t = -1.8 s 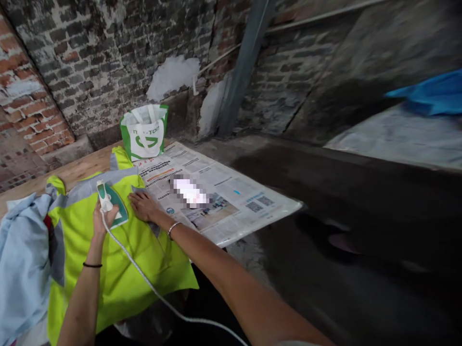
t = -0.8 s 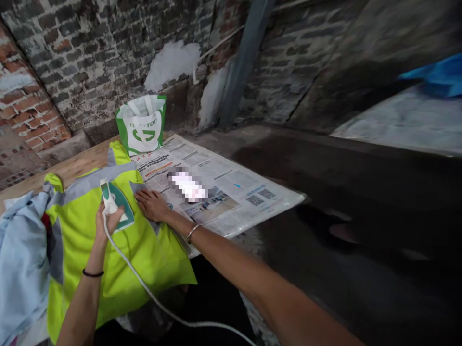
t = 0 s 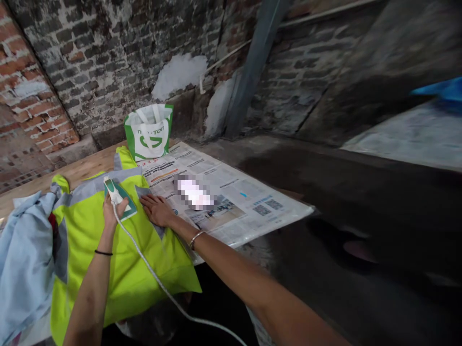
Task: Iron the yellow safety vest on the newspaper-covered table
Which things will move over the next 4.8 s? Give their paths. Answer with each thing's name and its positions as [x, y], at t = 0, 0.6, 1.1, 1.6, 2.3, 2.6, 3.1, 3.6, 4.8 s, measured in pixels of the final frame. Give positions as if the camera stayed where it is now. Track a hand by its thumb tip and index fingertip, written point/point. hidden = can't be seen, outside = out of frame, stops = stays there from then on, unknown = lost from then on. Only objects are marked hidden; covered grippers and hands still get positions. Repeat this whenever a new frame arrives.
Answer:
teal and white clothes iron: [120, 199] [109, 221] [102, 229] [85, 215] [87, 238] [83, 212] [107, 231] [111, 216] [128, 218]
left hand: [126, 198]/[120, 196] [112, 224]/[105, 216] [104, 235]/[98, 227] [90, 215]/[85, 215] [89, 242]/[82, 233] [87, 208]/[83, 210] [110, 237]/[104, 227] [113, 221]/[108, 212] [133, 221]/[126, 212]

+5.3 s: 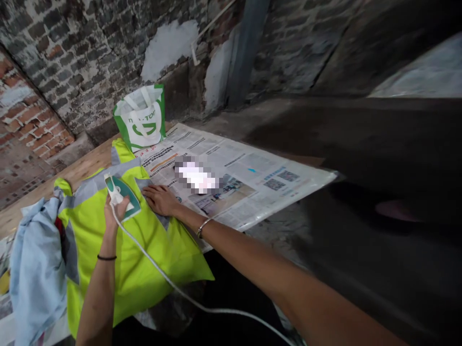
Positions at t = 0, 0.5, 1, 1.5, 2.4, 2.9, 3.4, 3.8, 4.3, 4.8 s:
teal and white clothes iron: [122, 197] [110, 220] [114, 232] [115, 196] [123, 193] [124, 203] [122, 210] [120, 235] [105, 207] [121, 233]
left hand: [127, 197]/[120, 192] [111, 225]/[105, 217] [114, 239]/[108, 228] [119, 197]/[114, 194] [129, 192]/[123, 188] [82, 238]/[78, 234] [88, 255]/[90, 245] [88, 256]/[90, 247] stops
right hand: [146, 199]/[139, 194] [147, 200]/[140, 195] [147, 200]/[140, 195] [146, 201]/[140, 195] [147, 201]/[140, 195] [123, 183]/[127, 184] [117, 204]/[109, 196] [110, 238]/[114, 225] [93, 205]/[101, 195] [110, 235]/[115, 222]

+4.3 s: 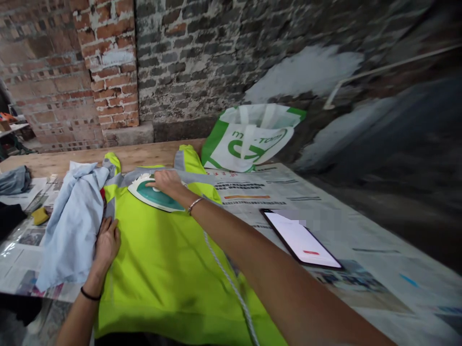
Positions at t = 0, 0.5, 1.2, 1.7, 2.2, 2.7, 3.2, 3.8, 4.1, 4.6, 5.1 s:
teal and white clothes iron: [157, 193] [170, 230] [149, 191] [173, 235] [178, 186] [182, 242] [160, 189] [169, 240] [154, 205] [160, 223] [174, 199]
left hand: [114, 229]/[117, 220] [114, 228]/[117, 219] [137, 266]/[125, 240] [139, 265]/[124, 238] [139, 266]/[126, 237] [138, 265]/[124, 239] [141, 268]/[126, 241] [141, 267]/[126, 242] [141, 268]/[125, 243] [139, 264]/[123, 239] [139, 265]/[126, 237]
right hand: [145, 185]/[156, 179] [159, 226]/[168, 215] [136, 183]/[147, 177] [159, 225]/[171, 216] [166, 181]/[177, 175] [167, 234]/[179, 225] [149, 180]/[162, 177] [154, 229]/[169, 220] [140, 195]/[153, 191] [146, 213]/[160, 206] [162, 189]/[173, 183]

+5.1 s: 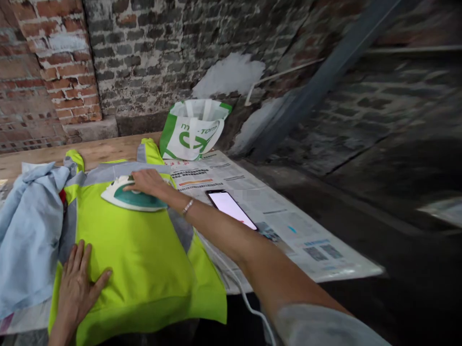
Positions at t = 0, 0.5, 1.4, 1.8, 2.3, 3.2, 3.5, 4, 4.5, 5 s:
teal and white clothes iron: [134, 196] [140, 213] [128, 194] [132, 235] [112, 194] [138, 184] [142, 205] [139, 259] [127, 221] [134, 254]
left hand: [105, 270]/[89, 245] [106, 269]/[89, 245] [108, 273]/[92, 249] [109, 273]/[92, 249] [110, 274]/[92, 251] [106, 271]/[90, 246] [107, 269]/[91, 244] [85, 309]/[75, 285] [80, 307]/[78, 285] [118, 328]/[116, 309]
right hand: [122, 188]/[133, 181] [128, 211]/[140, 201] [115, 188]/[127, 182] [118, 228]/[130, 218] [100, 187]/[112, 180] [126, 180]/[137, 172] [129, 201]/[141, 194] [126, 253]/[136, 240] [112, 216]/[125, 207] [122, 250]/[133, 236]

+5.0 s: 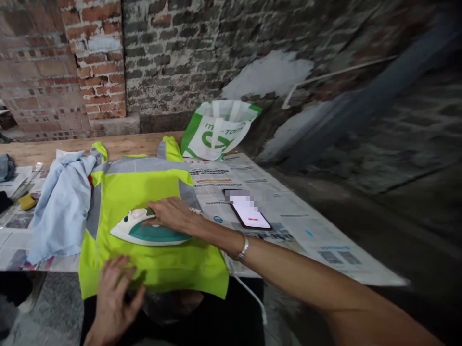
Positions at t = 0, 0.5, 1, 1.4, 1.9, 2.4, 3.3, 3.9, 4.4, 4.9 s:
teal and white clothes iron: [152, 229] [160, 216] [161, 212] [159, 176] [159, 227] [146, 180] [145, 206] [139, 198] [154, 214] [158, 177]
left hand: [134, 279]/[134, 265] [154, 283]/[159, 271] [156, 280]/[159, 272] [160, 280]/[160, 273] [157, 282]/[159, 273] [161, 286]/[160, 276] [160, 285]/[160, 275] [159, 284]/[159, 274] [155, 281]/[158, 272] unknown
right hand: [142, 223]/[151, 214] [144, 208]/[158, 202] [148, 203]/[158, 195] [149, 169]/[160, 164] [151, 222]/[158, 212] [136, 172]/[147, 169] [133, 199]/[143, 192] [128, 193]/[139, 187] [145, 209]/[153, 199] [149, 172]/[159, 167]

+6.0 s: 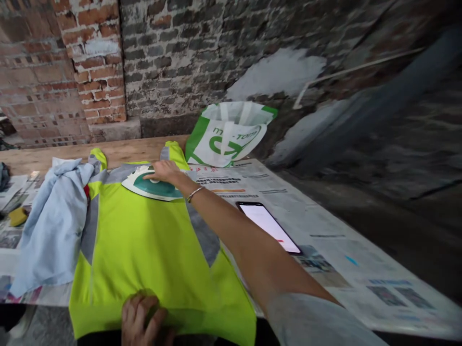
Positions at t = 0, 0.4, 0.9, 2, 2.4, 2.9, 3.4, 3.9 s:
teal and white clothes iron: [152, 185] [162, 240] [146, 207] [155, 228] [160, 186] [169, 276] [158, 196] [163, 229]
right hand: [142, 178]/[153, 173] [151, 232]/[162, 223] [134, 199]/[146, 192] [146, 222]/[154, 211] [150, 178]/[163, 174] [157, 267]/[169, 252] [147, 188]/[160, 181] [151, 222]/[162, 214]

